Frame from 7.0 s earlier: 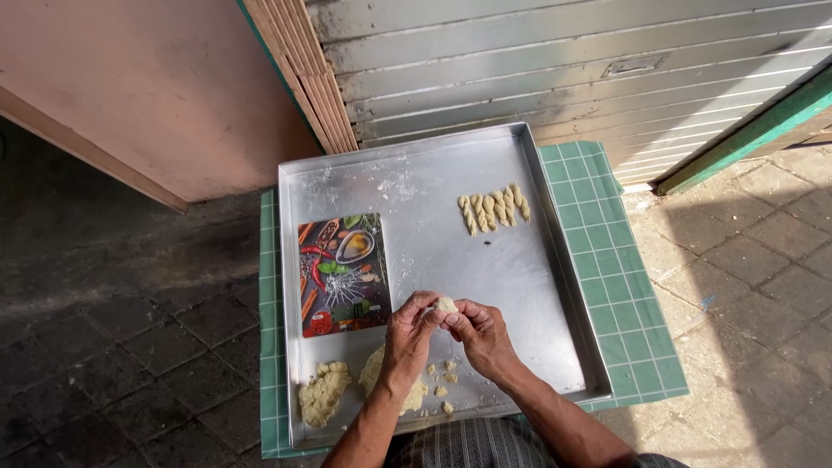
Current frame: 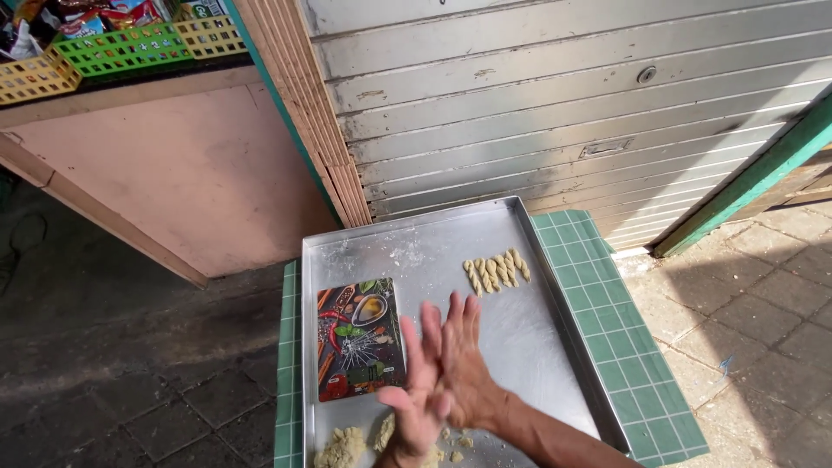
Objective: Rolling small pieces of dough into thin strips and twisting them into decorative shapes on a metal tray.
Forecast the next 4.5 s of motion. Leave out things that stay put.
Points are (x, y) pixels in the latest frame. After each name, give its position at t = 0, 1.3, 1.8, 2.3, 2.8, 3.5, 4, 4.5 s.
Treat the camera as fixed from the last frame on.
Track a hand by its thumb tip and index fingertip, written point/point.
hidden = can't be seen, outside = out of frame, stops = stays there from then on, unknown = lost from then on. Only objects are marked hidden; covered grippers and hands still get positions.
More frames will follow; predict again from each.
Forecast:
left hand: (377, 394)/(405, 316) (477, 315)/(460, 301) (402, 388)/(433, 322) (366, 382)/(390, 312) outside/(406, 404) (453, 339)/(445, 312) (404, 391)/(413, 329) (379, 399)/(394, 328)
right hand: (440, 424)/(441, 316) (446, 445)/(455, 367) (445, 424)/(452, 350) (428, 431)/(435, 351) (402, 441)/(425, 351) (377, 450)/(424, 353) (400, 408)/(426, 320) (448, 387)/(454, 316)

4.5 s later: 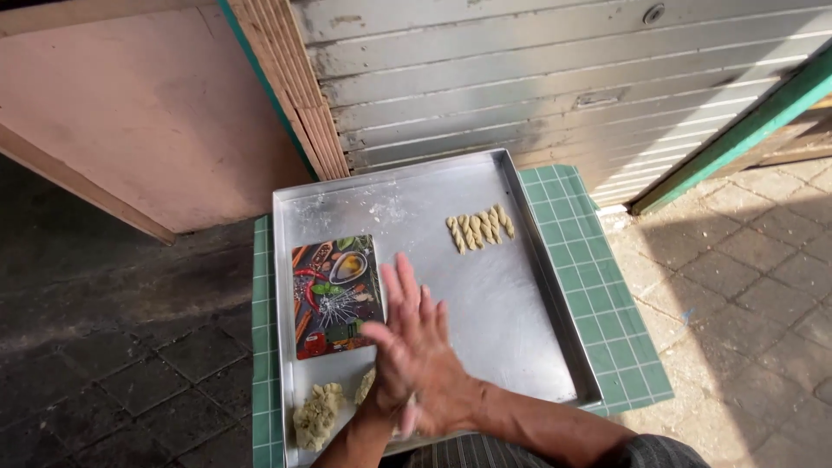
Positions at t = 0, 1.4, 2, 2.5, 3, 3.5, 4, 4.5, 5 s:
left hand: (361, 364)/(375, 289) (450, 314)/(452, 308) (450, 313)/(450, 310) (448, 317)/(446, 315) stops
right hand: (432, 348)/(439, 276) (457, 310)/(455, 308) (457, 313)/(458, 304) (450, 317)/(452, 311) (452, 311)/(451, 310) (452, 312)/(453, 311) (450, 317)/(451, 313) (453, 313)/(453, 309) (455, 310)/(454, 308)

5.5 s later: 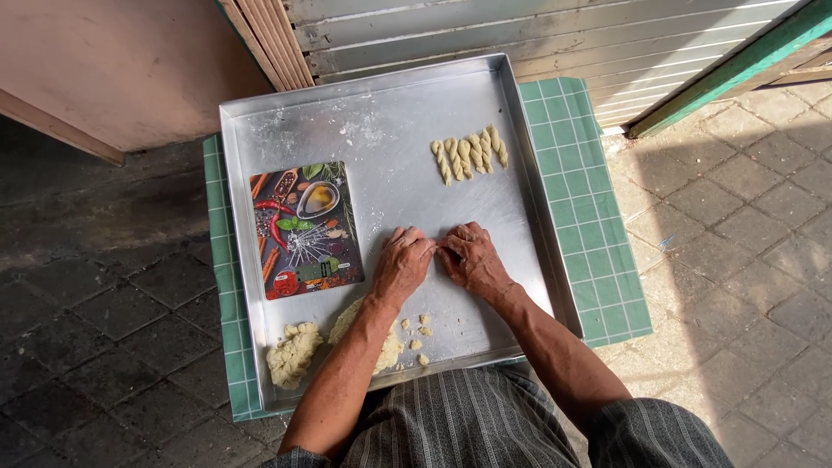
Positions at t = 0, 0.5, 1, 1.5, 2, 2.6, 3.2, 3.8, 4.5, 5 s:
left hand: (433, 248)/(432, 247) (434, 251)/(432, 251) (434, 251)/(432, 251) (430, 251)/(426, 250) (427, 253)/(424, 249) (426, 257)/(419, 259) (424, 261)/(419, 266) (419, 263)/(415, 268) (420, 267)/(415, 261) (429, 259)/(424, 262)
right hand: (440, 251)/(439, 248) (439, 252)/(440, 250) (441, 253)/(441, 250) (439, 250)/(439, 247) (441, 255)/(441, 249) (443, 259)/(446, 258) (450, 261)/(447, 260) (457, 262)/(453, 261) (454, 272)/(452, 253) (445, 258)/(443, 259)

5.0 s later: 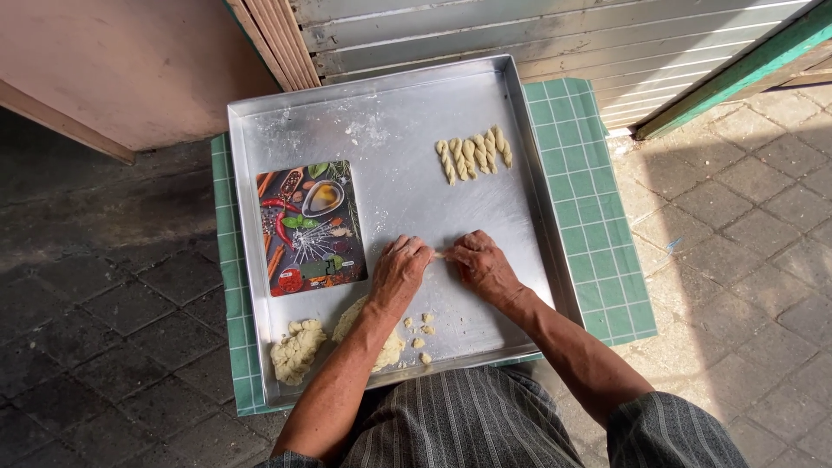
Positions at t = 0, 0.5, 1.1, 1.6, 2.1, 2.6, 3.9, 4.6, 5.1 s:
right hand: (447, 258)/(444, 259) (448, 256)/(447, 253) (451, 256)/(449, 254) (468, 258)/(464, 258) (472, 258)/(470, 257) (460, 262)/(460, 260) (469, 256)/(469, 252) (477, 257)/(475, 258) (459, 260)/(457, 259)

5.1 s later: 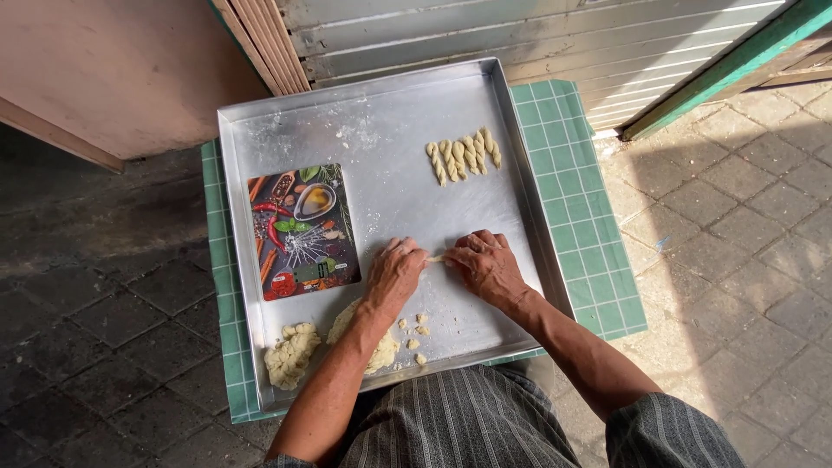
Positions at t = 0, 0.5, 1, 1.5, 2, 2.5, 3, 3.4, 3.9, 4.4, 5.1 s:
small piece of pale dough: (435, 259) (435, 256) (438, 245) (437, 249) (436, 252) (435, 255) (438, 250) (433, 241) (436, 249) (439, 256) (434, 242)
left hand: (424, 263)/(421, 260) (428, 259)/(422, 261) (442, 272)/(428, 235) (447, 300)/(434, 251) (437, 300)/(430, 255) (413, 261)/(406, 267) (409, 263)/(414, 253) (426, 267)/(428, 231) (429, 276)/(429, 240) (404, 277)/(413, 257) (430, 274)/(417, 241)
right hand: (452, 259)/(451, 257) (444, 257)/(442, 255) (443, 266)/(443, 232) (438, 286)/(440, 248) (452, 283)/(450, 251) (460, 255)/(455, 254) (461, 256)/(454, 245) (431, 264)/(438, 225) (432, 281)/(440, 236) (464, 273)/(460, 250) (443, 269)/(452, 234)

